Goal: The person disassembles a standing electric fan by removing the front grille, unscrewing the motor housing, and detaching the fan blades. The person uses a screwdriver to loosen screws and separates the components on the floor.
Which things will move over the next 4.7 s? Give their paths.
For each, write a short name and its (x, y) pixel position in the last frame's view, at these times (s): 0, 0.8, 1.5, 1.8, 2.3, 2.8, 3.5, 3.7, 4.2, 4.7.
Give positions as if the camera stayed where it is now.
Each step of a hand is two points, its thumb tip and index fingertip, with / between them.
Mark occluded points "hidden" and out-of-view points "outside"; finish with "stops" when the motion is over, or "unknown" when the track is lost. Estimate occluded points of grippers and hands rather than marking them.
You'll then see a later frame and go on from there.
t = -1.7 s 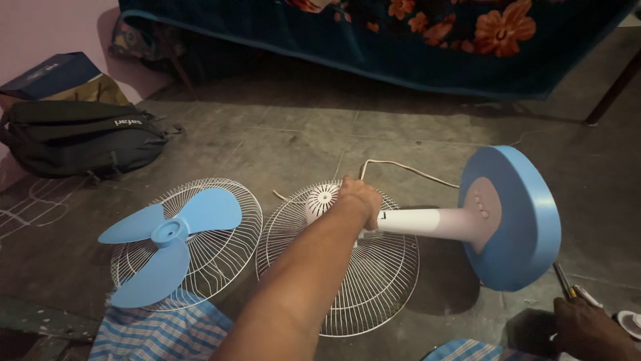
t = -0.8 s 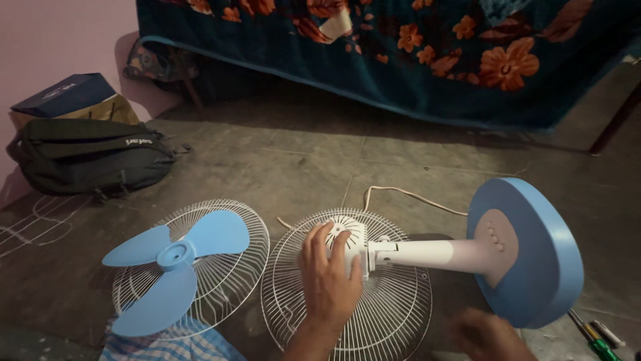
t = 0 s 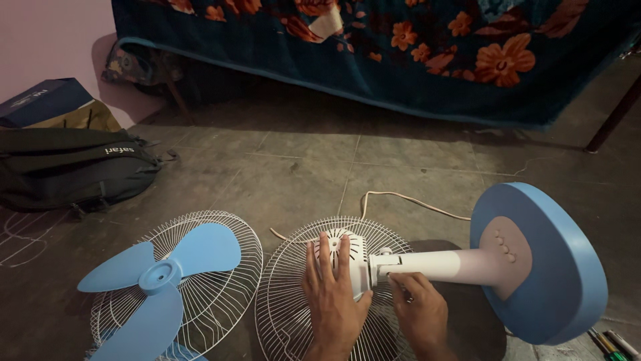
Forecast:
white and blue table fan body with rear grille: (401, 265) (404, 267) (410, 276) (408, 271) (403, 269) (405, 269) (406, 271) (407, 271) (406, 270) (404, 275)
left hand: (369, 294)/(342, 233) (370, 291)/(347, 233) (387, 306)/(365, 299) (386, 288)/(315, 254) (367, 324)/(319, 294) (365, 317)/(332, 303) (394, 306)/(380, 265) (388, 321)/(380, 263) (387, 321)/(381, 261) (394, 324)/(383, 269)
right hand: (391, 283)/(395, 274) (397, 279)/(409, 248) (406, 292)/(398, 237) (407, 288)/(395, 245) (404, 284)/(392, 235) (374, 303)/(382, 291) (400, 295)/(402, 286) (396, 289)/(397, 279) (399, 286)/(412, 272) (400, 293)/(406, 254)

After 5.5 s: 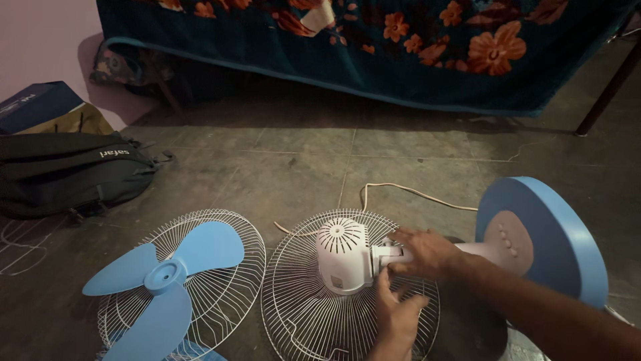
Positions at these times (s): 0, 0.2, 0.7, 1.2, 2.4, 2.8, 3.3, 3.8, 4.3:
white and blue table fan body with rear grille: (401, 258) (396, 259) (386, 279) (375, 276) (366, 269) (366, 273) (363, 276) (367, 277) (369, 275)
green-handled screwdriver: (609, 330) (609, 330) (609, 330) (609, 330) (609, 330) (577, 317) (540, 302) (441, 294) (448, 294)
left hand: (424, 300)/(392, 265) (423, 300)/(403, 263) (411, 307)/(396, 278) (395, 295)/(392, 288) (379, 280)/(360, 275) (384, 284)/(361, 281) (377, 288)/(356, 282) (382, 288)/(357, 286) (384, 288)/(360, 288)
right hand: (398, 271)/(390, 234) (394, 271)/(385, 236) (380, 291)/(381, 269) (391, 295)/(392, 273) (376, 301)/(383, 286) (533, 295)/(554, 299) (541, 314)/(533, 302) (442, 303)/(429, 286) (450, 305)/(436, 286)

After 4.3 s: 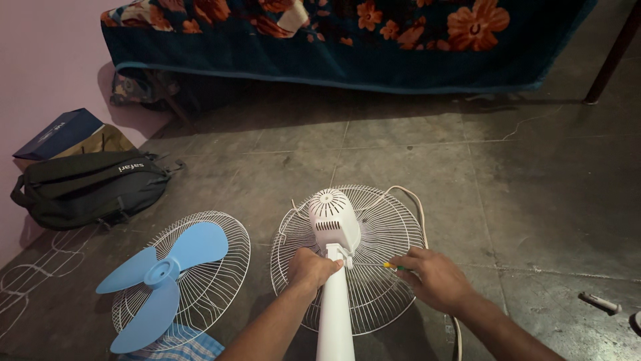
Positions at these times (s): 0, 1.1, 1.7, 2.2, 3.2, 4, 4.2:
green-handled screwdriver: (397, 267) (393, 254) (389, 259) (387, 259) (388, 267) (385, 261) (389, 269)
right hand: (401, 276)/(390, 261) (398, 265)/(394, 249) (400, 268)/(400, 255) (400, 265)/(402, 253) (398, 277)/(404, 264) (403, 267)/(402, 252) (401, 272)/(406, 277)

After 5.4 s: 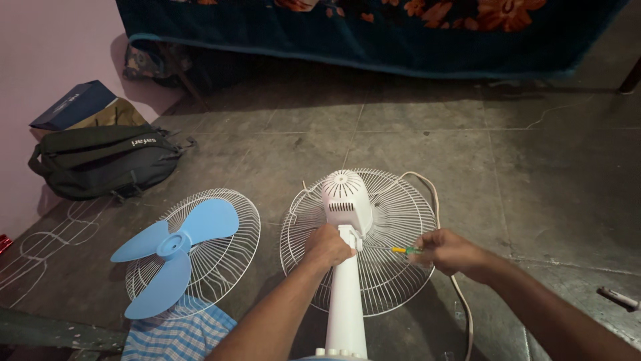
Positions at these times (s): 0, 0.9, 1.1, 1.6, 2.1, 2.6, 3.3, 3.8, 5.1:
green-handled screwdriver: (407, 251) (407, 240) (407, 247) (409, 245) (408, 237) (408, 242) (406, 238) (406, 245) (508, 246)
left hand: (354, 253)/(340, 243) (354, 252)/(340, 240) (354, 251)/(340, 240) (354, 250)/(339, 240) (354, 250)/(340, 239) (355, 249)/(334, 242) (356, 251)/(336, 241) (354, 250)/(337, 240) (361, 273)/(348, 259)
right hand: (411, 257)/(416, 260) (416, 249)/(415, 234) (410, 249)/(414, 255) (412, 249)/(417, 248) (415, 248)/(416, 237) (416, 253)/(415, 238) (412, 250)/(416, 235) (408, 259)/(415, 246) (505, 251)/(513, 243)

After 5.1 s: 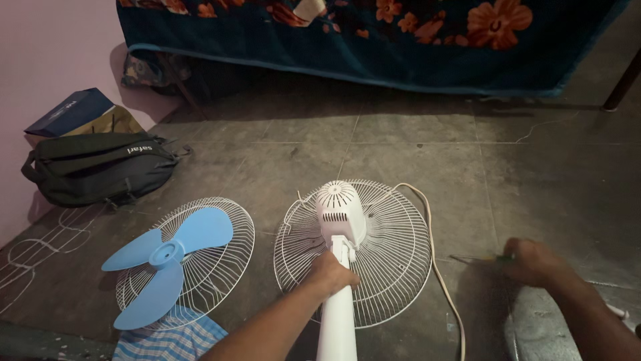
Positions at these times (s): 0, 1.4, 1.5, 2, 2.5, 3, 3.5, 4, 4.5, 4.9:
white and blue table fan body with rear grille: (340, 249) (318, 236) (317, 238) (316, 247) (316, 245) (313, 245) stops
green-handled screwdriver: (498, 260) (496, 269) (496, 269) (496, 269) (502, 266) (540, 258) (548, 266) stops
left hand: (354, 286)/(341, 272) (299, 247)/(309, 228) (304, 248)/(310, 229) (304, 259)/(306, 237) (305, 277)/(306, 231) (306, 261)/(305, 231) (293, 250)/(295, 239) (294, 258)/(295, 240) (295, 254)/(294, 239) (309, 265)/(305, 237)
right hand: (496, 265)/(504, 257) (409, 265)/(426, 224) (408, 267)/(423, 228) (407, 272)/(447, 252) (496, 271)/(522, 271) (527, 276)/(554, 270) (445, 252)/(466, 258) (398, 270)/(407, 251) (385, 266)/(387, 257) (406, 251)/(409, 248)

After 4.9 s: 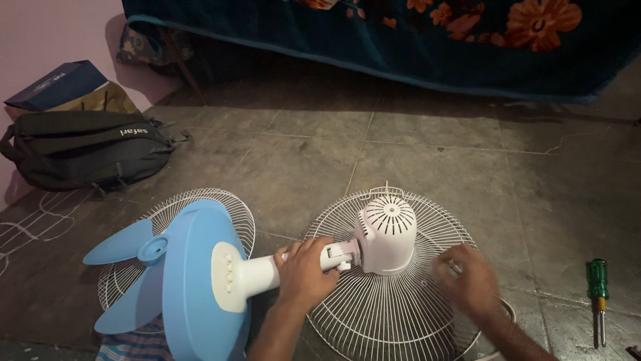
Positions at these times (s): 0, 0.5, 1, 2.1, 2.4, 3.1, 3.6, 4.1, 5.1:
white and blue table fan body with rear grille: (335, 256) (336, 253) (338, 251) (342, 236) (368, 242) (412, 238) (423, 243) (433, 241) (431, 244)
left hand: (334, 273)/(330, 241) (353, 274)/(336, 241) (353, 272)/(335, 235) (355, 239)/(327, 219) (368, 237)/(341, 214) (411, 234)/(416, 248) (429, 243)/(425, 256) (415, 242)/(416, 239) (426, 248)/(420, 243)
right hand: (437, 266)/(441, 262) (528, 254)/(558, 245) (508, 307)/(512, 306) (457, 312)/(451, 308) (497, 304)/(493, 290) (476, 288)/(472, 286) (480, 276)/(479, 272) (448, 244)/(445, 231) (451, 252)/(449, 246)

